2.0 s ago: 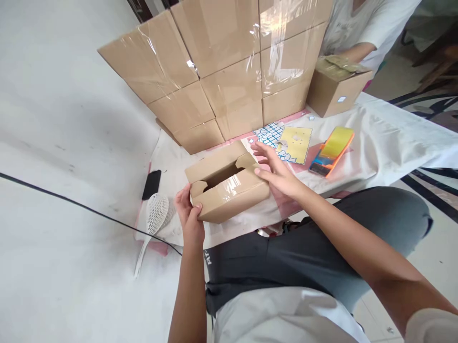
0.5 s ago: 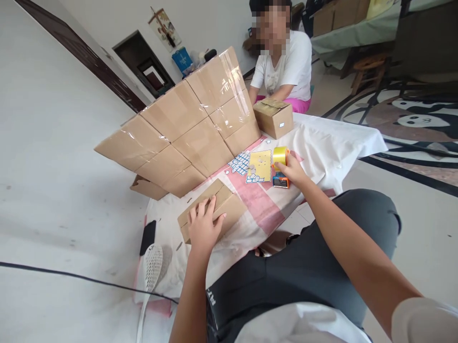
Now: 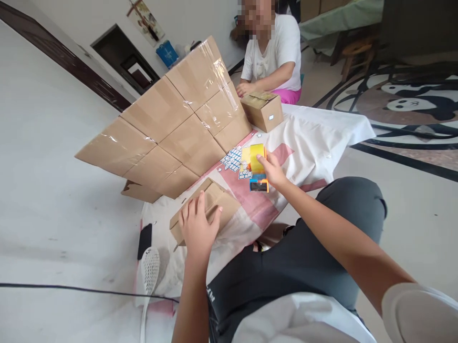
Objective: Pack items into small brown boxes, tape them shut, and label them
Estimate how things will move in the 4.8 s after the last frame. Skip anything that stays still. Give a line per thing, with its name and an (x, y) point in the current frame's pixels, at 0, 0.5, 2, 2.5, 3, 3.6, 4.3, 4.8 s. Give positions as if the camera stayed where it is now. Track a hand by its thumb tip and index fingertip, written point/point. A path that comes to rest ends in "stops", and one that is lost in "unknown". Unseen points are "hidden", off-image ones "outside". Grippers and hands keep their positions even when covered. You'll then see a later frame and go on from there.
tape dispenser with yellow roll: (258, 167) (250, 178) (270, 164) (266, 156) stops
strip of clear tape: hidden hidden hidden (219, 218) (210, 210) (193, 204) stops
left hand: (219, 208)/(207, 193) (251, 189)/(256, 197) unknown
right hand: (257, 153)/(254, 154) (255, 163)/(253, 177) (269, 147)/(273, 152) (215, 224)/(219, 213) (213, 197)/(218, 202) (178, 194)/(184, 195) (206, 167)/(206, 160) (247, 154)/(248, 154)

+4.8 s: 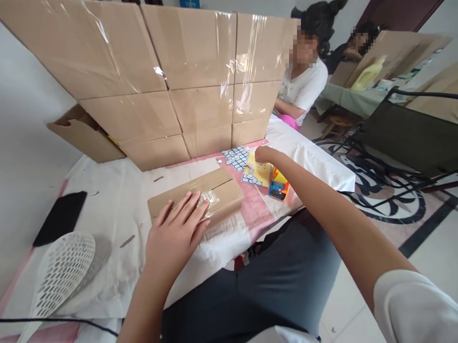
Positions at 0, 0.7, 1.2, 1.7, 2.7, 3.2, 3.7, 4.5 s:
small brown cardboard box: (197, 205) (198, 202) (198, 199) (199, 197) (201, 198) (201, 197) (199, 201) (207, 202)
small brown cardboard box: (86, 136) (86, 136) (86, 136) (86, 136) (86, 136) (206, 166) (186, 219) hidden
small white label sticker: hidden hidden hidden hidden hidden hidden (240, 173) (245, 190)
left hand: (206, 219)/(208, 203) (205, 218)/(209, 199) (205, 217)/(208, 200) (205, 216)/(208, 200) (205, 215)/(209, 197) (205, 214)/(209, 198) (198, 221)/(204, 203) (197, 225)/(207, 204)
right hand: (259, 161)/(257, 160) (238, 160)/(232, 158) (239, 160)/(232, 158) (236, 162)/(230, 161) (237, 159)/(231, 158) (240, 159)/(235, 159) (241, 170)/(238, 171) (246, 189)/(245, 188)

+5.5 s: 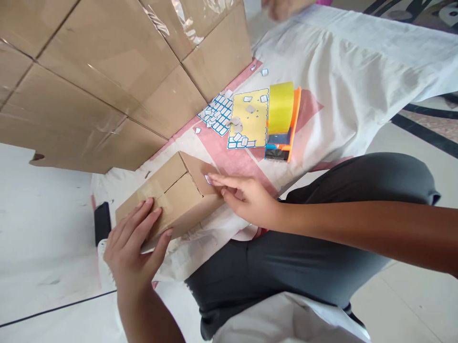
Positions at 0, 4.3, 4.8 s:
yellow snack box: hidden (90, 206) (123, 236)
left hand: (169, 227)/(160, 208) (16, 235)/(17, 234) (38, 306)/(43, 305)
right hand: (223, 191)/(206, 173) (80, 201)/(76, 198) (107, 233)/(109, 216)

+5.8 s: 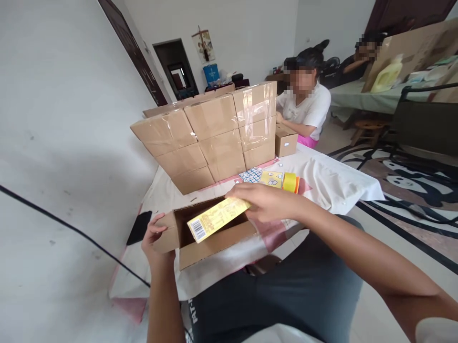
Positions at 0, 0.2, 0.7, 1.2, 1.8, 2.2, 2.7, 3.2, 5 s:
small brown cardboard box: (211, 233) (211, 235) (222, 235) (215, 231) (213, 229) (218, 229) (218, 224) (217, 216) (224, 205)
yellow snack box: (218, 218) (213, 216) (222, 214) (228, 220) (225, 219) (225, 219) (225, 219) (225, 219) hidden
left hand: (168, 228)/(165, 233) (166, 228)/(164, 234) (184, 235)/(182, 240) (189, 231)/(188, 236) (192, 234)/(172, 228) (198, 249)/(193, 231) (198, 244)/(195, 230) (204, 244)/(208, 229) (231, 211)/(231, 197)
right hand: (251, 210)/(225, 203) (243, 208)/(218, 203) (243, 208)/(230, 204) (247, 216)/(240, 215) (250, 200)/(252, 201) (255, 199)/(253, 186) (245, 206)/(236, 192) (235, 195)/(228, 178) unknown

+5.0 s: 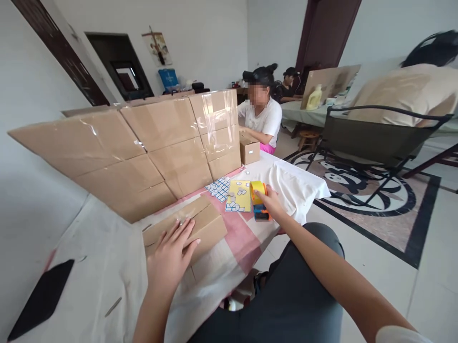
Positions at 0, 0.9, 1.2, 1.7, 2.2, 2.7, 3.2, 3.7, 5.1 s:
small brown cardboard box: (186, 233) (190, 236) (191, 245) (191, 245) (191, 245) (191, 245) (191, 245) (191, 245) (165, 253)
tape dispenser with yellow roll: hidden (256, 205) (254, 211) (266, 221) (270, 213) (271, 200) (262, 219) (277, 201) (255, 199)
strip of clear tape: hidden hidden hidden hidden hidden (264, 225) (267, 251) (230, 256) (170, 258)
left hand: (196, 238)/(196, 220) (196, 235)/(195, 222) (238, 221)/(233, 204) (270, 222)/(252, 188) (264, 219)/(260, 213) (272, 229)/(269, 240) (262, 251)/(261, 262) (234, 267)/(225, 253) (144, 266)/(141, 246)

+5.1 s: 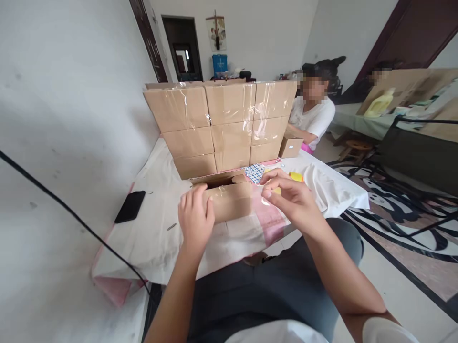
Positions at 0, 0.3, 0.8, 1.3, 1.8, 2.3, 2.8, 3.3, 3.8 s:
strip of clear tape: (240, 193) (230, 190) (222, 188) (227, 187) stops
left hand: (211, 200)/(209, 187) (214, 195)/(216, 184) (222, 202)/(218, 184) (222, 205)/(224, 191) stops
right hand: (262, 192)/(264, 198) (233, 184)/(239, 189) (223, 184)/(225, 187) (239, 173)/(244, 173) (270, 178)/(267, 180) unknown

